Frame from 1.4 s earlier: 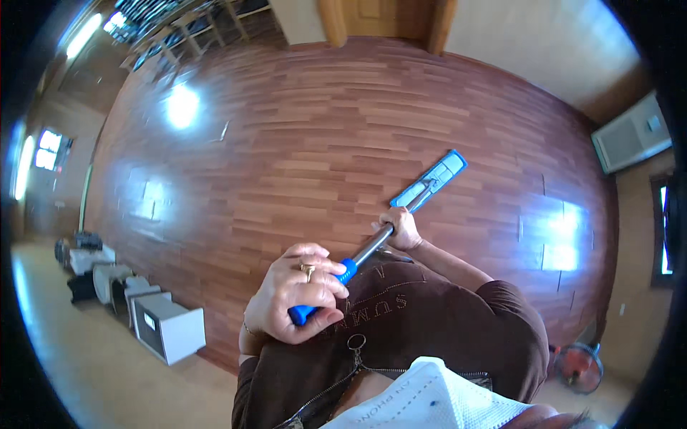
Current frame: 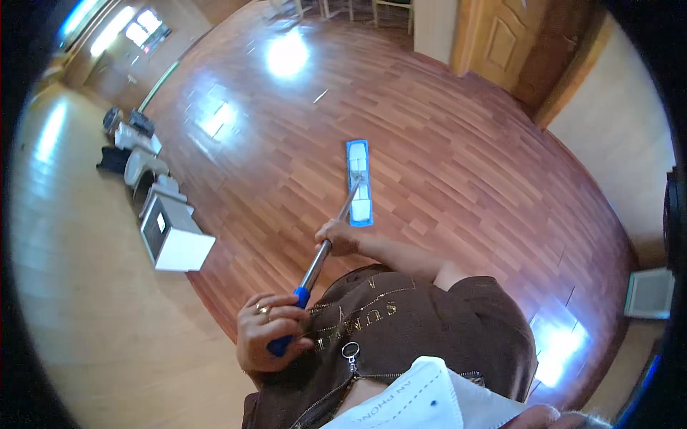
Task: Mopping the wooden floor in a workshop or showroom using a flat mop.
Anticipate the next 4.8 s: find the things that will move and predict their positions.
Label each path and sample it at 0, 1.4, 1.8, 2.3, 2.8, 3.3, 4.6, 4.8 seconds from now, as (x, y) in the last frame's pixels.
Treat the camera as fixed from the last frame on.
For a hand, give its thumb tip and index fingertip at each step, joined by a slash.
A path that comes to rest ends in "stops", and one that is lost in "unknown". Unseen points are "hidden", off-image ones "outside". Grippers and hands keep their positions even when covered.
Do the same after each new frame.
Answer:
blue flat mop with metal handle: (359, 182) (521, 347) (508, 368) (517, 315) (499, 282) (492, 277) (337, 153) (321, 151)
left hand: (312, 338)/(301, 325) (454, 308)/(459, 300) (470, 317)/(471, 310) (455, 368)/(486, 337) (487, 347)/(503, 338) (464, 339)/(470, 332) (389, 202)/(382, 202) (351, 200)/(342, 200)
right hand: (323, 246)/(324, 245) (471, 315)/(473, 315) (465, 327)/(469, 325) (454, 280)/(459, 284) (492, 347)/(515, 319) outside (419, 252)/(421, 242) (385, 260)/(385, 251)

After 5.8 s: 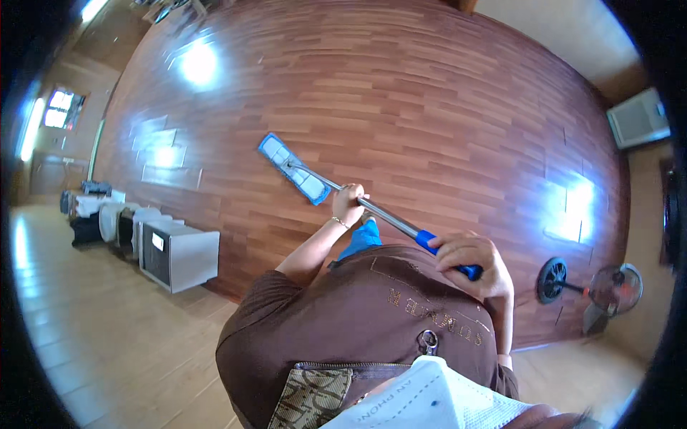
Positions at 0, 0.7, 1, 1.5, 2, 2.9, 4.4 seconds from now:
blue flat mop with metal handle: (293, 167) (435, 163) (424, 183) (335, 194) (266, 235) (274, 326) (356, 240)
left hand: (368, 198)/(358, 198) (467, 248)/(471, 241) (474, 271)/(477, 265) (438, 231)/(423, 227) (347, 209)/(338, 218) (317, 274)/(315, 282) (344, 410)/(313, 408)
right hand: (446, 276)/(444, 268) (480, 391)/(498, 385) (506, 424)/(523, 411) (540, 373)/(545, 339) (441, 289)/(442, 280) (400, 310)/(398, 306) (349, 271)/(346, 261)

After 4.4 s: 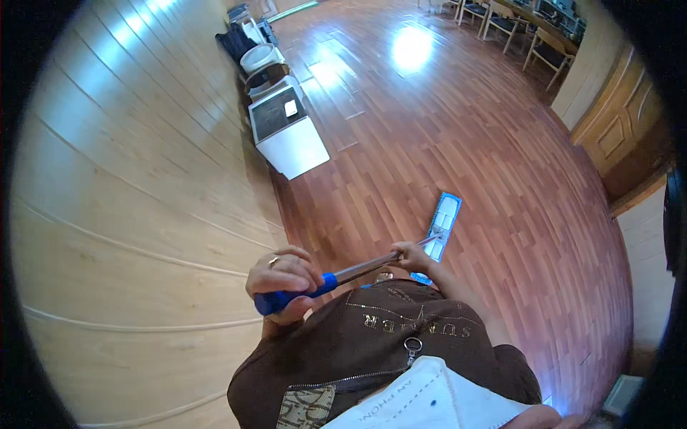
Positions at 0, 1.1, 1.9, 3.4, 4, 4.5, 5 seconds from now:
blue flat mop with metal handle: (439, 235) (502, 349) (450, 415) (518, 237) (551, 323) (528, 385) (564, 340)
left hand: (315, 313)/(298, 281) (443, 221)/(452, 215) (485, 312)/(493, 314) (379, 266)/(410, 244) (453, 273)/(470, 263) (504, 295)/(514, 294) (506, 281)/(515, 274)
right hand: (388, 265)/(393, 258) (455, 303)/(458, 304) (431, 369)/(435, 369) (441, 229)/(443, 220) (495, 294)/(501, 291) (497, 344)/(506, 344) (519, 307)/(524, 306)

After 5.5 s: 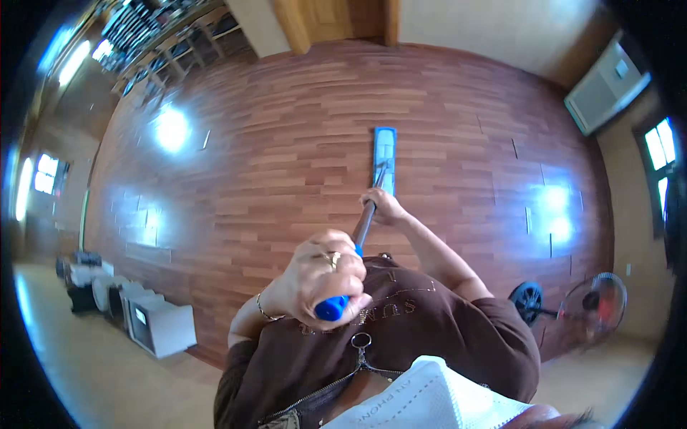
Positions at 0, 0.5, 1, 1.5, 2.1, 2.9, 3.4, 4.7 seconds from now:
blue flat mop with metal handle: (384, 164) (295, 215) (288, 210) (246, 250) (208, 325) (232, 238) (322, 162) (197, 141)
left hand: (366, 294)/(356, 292) (376, 255)/(372, 241) (382, 231)/(377, 222) (365, 243)/(348, 248) (274, 285)/(270, 294) (336, 213)/(323, 221) (409, 199)/(401, 204) (262, 157)/(256, 159)
right hand: (367, 212)/(366, 207) (410, 241)/(393, 216) (413, 356)/(422, 324) (443, 356)/(439, 317) (302, 320)/(280, 320) (361, 269)/(361, 250) (422, 257)/(427, 247) (254, 160)/(248, 154)

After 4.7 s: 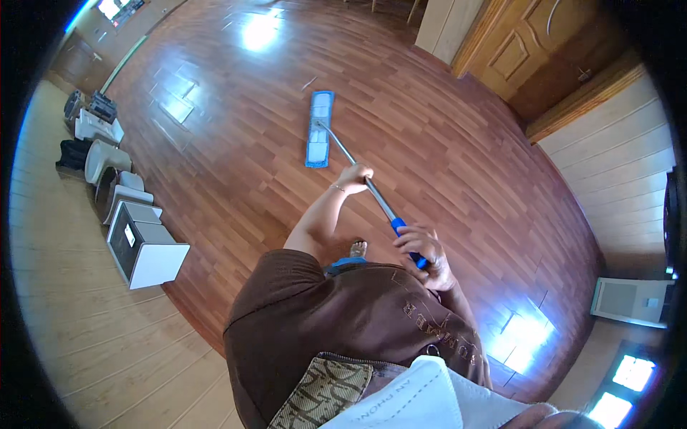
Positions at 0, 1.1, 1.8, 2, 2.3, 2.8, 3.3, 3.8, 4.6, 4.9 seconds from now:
blue flat mop with metal handle: (319, 127) (341, 214) (489, 281) (463, 253) (476, 253) (511, 354) (539, 375) (546, 363) (600, 296) (596, 266)
left hand: (370, 184)/(363, 181) (410, 240)/(393, 239) (413, 282)/(431, 235) (342, 368)/(369, 290) (320, 428)/(323, 410) outside (518, 398)/(530, 383) (581, 300)/(584, 292) (615, 262)/(623, 254) (597, 264)/(605, 251)
right hand: (403, 263)/(403, 253) (495, 385)/(477, 361) (426, 333)/(425, 305) (394, 288)/(396, 269) (366, 279)/(370, 260) (420, 343)/(433, 332) (491, 338)/(495, 337) (499, 325)/(498, 330) (547, 282)/(549, 278) (544, 262)/(545, 255)

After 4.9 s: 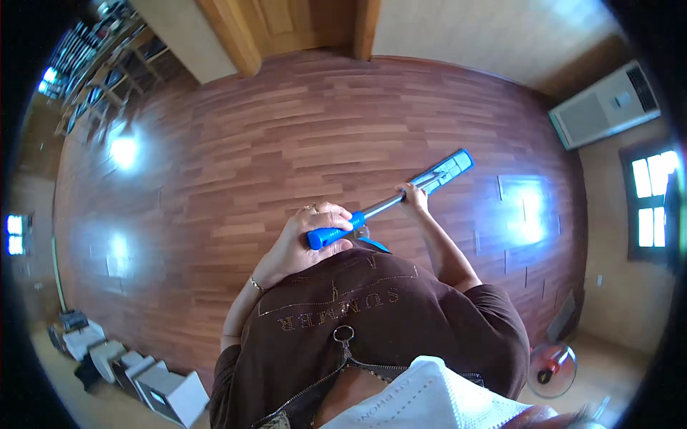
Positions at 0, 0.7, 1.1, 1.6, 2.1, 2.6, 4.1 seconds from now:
blue flat mop with metal handle: (437, 176) (270, 241) (232, 299) (294, 202) (424, 123) (462, 125) (376, 87)
left hand: (350, 249)/(350, 228) outside outside outside (369, 221)/(356, 211) (391, 150)/(394, 142) (315, 157)/(309, 148)
right hand: (398, 198)/(396, 190) (270, 302)/(267, 298) (265, 350)/(263, 342) (284, 283)/(287, 280) (373, 172)/(372, 169) (418, 155)/(421, 154) (341, 132)/(348, 129)

